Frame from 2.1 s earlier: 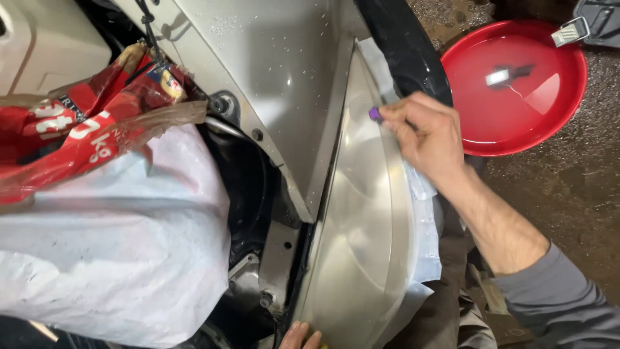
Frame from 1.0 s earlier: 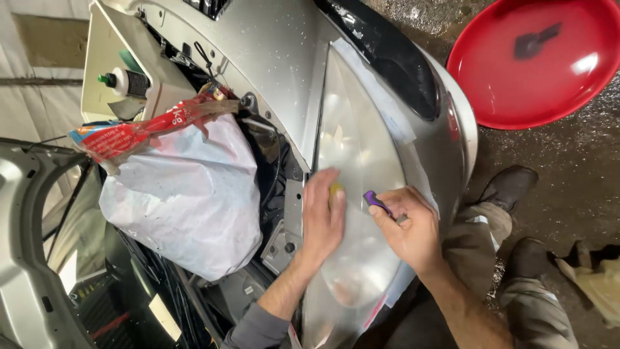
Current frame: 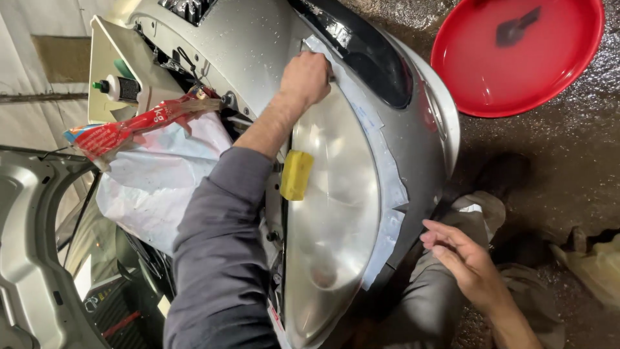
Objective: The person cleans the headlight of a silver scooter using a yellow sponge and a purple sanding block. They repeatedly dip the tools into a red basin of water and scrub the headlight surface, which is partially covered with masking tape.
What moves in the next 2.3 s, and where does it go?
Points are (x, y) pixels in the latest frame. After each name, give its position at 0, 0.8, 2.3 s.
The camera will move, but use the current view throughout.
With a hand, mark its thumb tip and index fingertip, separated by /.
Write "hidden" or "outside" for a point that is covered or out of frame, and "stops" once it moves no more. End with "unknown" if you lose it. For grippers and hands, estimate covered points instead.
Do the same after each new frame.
left hand: (319, 82)/(320, 76) (343, 106)/(343, 103) (350, 208)/(366, 205)
right hand: (437, 250)/(425, 224) (510, 288)/(498, 261) (551, 312)/(543, 284)

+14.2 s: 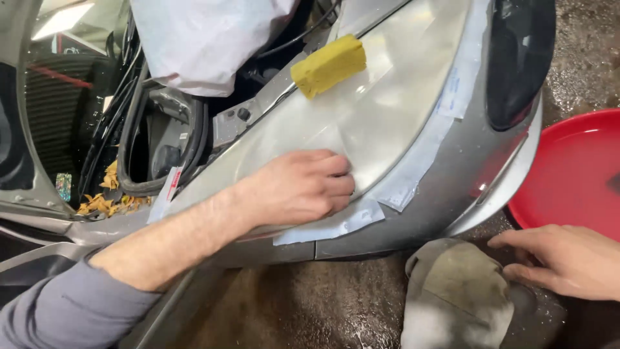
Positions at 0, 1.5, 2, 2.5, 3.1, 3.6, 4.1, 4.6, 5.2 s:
purple sanding block wrapped in dark sandpaper: hidden hidden (321, 175) (413, 163) (593, 153) outside (602, 174) (596, 179) (585, 175)
left hand: (355, 196)/(340, 191) (330, 214)/(324, 213) (314, 177)/(311, 180) (393, 175)/(402, 170) (573, 161)/(567, 138) (585, 173)/(590, 156) (578, 162)/(582, 157) (577, 165)/(577, 158) (561, 165)/(561, 158)
right hand: (507, 269)/(492, 246) (535, 262)/(523, 232) (528, 251)/(519, 221) (478, 256)/(467, 235) (598, 167)/(604, 156) (616, 180)/outside outside (599, 180)/(608, 145) (593, 187)/(612, 151)

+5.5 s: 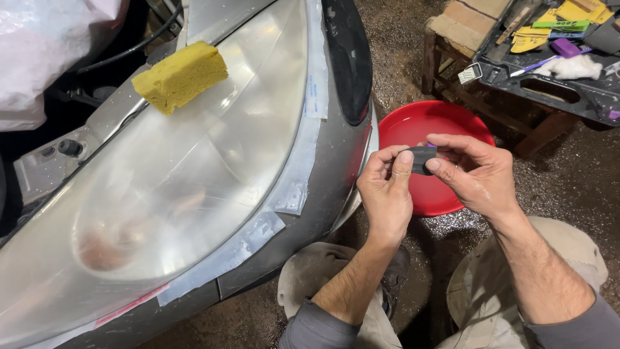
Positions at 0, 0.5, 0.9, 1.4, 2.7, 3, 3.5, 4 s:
purple sanding block wrapped in dark sandpaper: (422, 159) (425, 159) (421, 160) (428, 157) outside outside outside (118, 319)
left hand: (408, 153)/(406, 149) (410, 154)/(407, 150) (408, 152)/(405, 147) (423, 158)/(419, 149) outside outside outside unknown
right hand: (428, 165)/(433, 138) (429, 165)/(433, 137) (428, 168)/(430, 140) (435, 170)/(437, 158) outside outside outside (118, 321)/(125, 321)

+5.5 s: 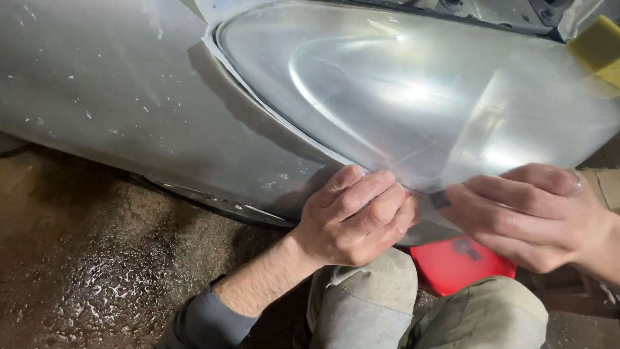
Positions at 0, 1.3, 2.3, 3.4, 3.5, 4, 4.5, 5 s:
purple sanding block wrapped in dark sandpaper: (441, 199) (450, 144) (314, 14) hidden hidden hidden hidden (554, 143)
left hand: (415, 200)/(408, 205) (441, 222)/(429, 215) (431, 234)/(419, 221) (456, 245)/(445, 229) (452, 249)/(444, 229) (442, 246)/(430, 229) (334, 206)/(331, 196) (444, 240)/(437, 219)
right hand: (483, 205)/(458, 205) (475, 159)/(438, 148) (318, 37)/(308, 47) (409, 54)/(403, 58) (395, 50)/(393, 61) (412, 79)/(417, 99) (487, 125)/(483, 137) (570, 169)/(555, 163)

